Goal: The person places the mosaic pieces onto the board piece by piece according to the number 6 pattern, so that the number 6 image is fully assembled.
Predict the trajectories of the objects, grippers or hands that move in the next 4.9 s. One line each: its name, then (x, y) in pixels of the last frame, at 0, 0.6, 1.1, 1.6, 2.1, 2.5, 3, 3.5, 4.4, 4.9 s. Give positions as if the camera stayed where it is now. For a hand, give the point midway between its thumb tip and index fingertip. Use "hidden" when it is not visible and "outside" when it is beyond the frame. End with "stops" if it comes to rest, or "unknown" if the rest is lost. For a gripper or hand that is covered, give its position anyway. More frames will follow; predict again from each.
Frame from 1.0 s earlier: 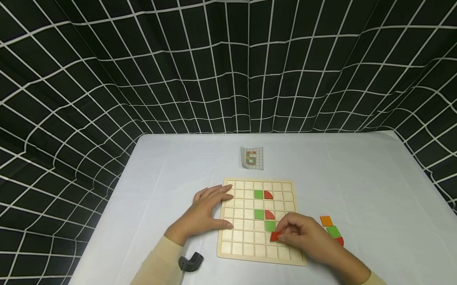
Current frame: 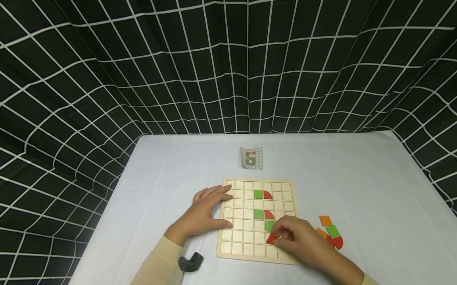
right hand: (277, 239) (275, 238) (276, 236) (279, 232) (287, 224) (302, 212) (315, 202) (322, 204) (327, 219) (327, 216)

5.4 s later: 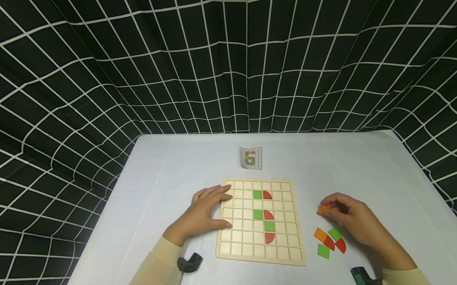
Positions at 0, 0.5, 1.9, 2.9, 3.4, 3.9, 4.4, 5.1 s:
orange square mosaic piece: (323, 210) (314, 213) (283, 228) (262, 236) stops
right hand: (327, 210) (319, 210) (289, 227) (266, 236) (263, 236) (262, 237) (264, 233) (267, 230)

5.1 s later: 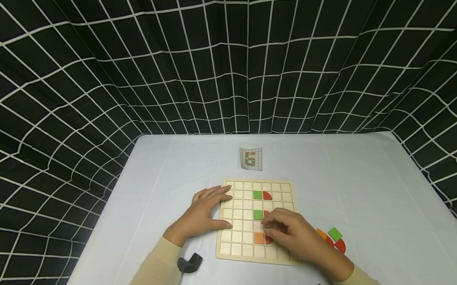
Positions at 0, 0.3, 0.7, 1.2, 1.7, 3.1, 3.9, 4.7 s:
right hand: (268, 230) (271, 228) (275, 223) (287, 218) (300, 213) (318, 214) (317, 228) (322, 230)

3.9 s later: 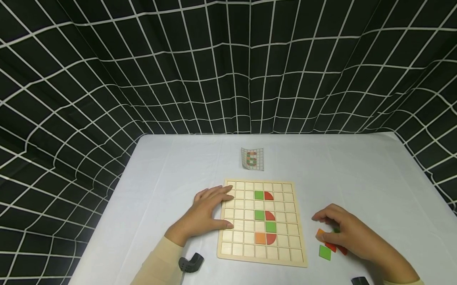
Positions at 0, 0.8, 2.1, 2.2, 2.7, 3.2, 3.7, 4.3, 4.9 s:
orange square mosaic piece: (321, 235) (321, 231) (322, 225) (323, 222) (322, 215) (315, 217) (299, 220) (276, 217) (261, 216)
right hand: (319, 229) (323, 230) (321, 226) (321, 224) (321, 216) (320, 215) (305, 218) (280, 216) (266, 215)

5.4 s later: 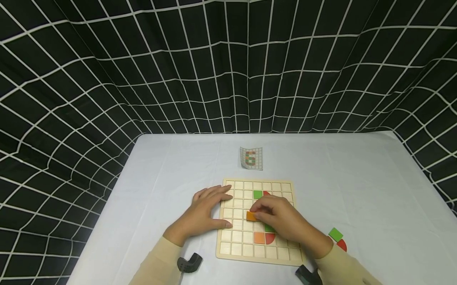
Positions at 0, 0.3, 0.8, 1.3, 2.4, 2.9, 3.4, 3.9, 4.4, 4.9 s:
right hand: (257, 215) (255, 213) (254, 213) (253, 212) (269, 199) (281, 200) (294, 205) (316, 200) (330, 210) (336, 229)

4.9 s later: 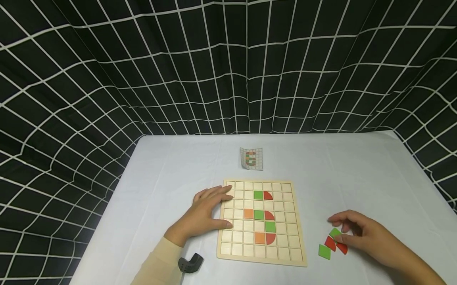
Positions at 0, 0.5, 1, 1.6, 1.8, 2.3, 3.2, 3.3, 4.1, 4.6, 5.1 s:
green square mosaic piece: (336, 234) (342, 235) (343, 234) (334, 224) (326, 220) (304, 216) (264, 212) (261, 209) (252, 204) (251, 204) (248, 204)
right hand: (337, 229) (342, 236) (343, 236) (334, 226) (329, 221) (308, 215) (268, 212) (266, 210) (255, 202) (255, 202) (251, 202)

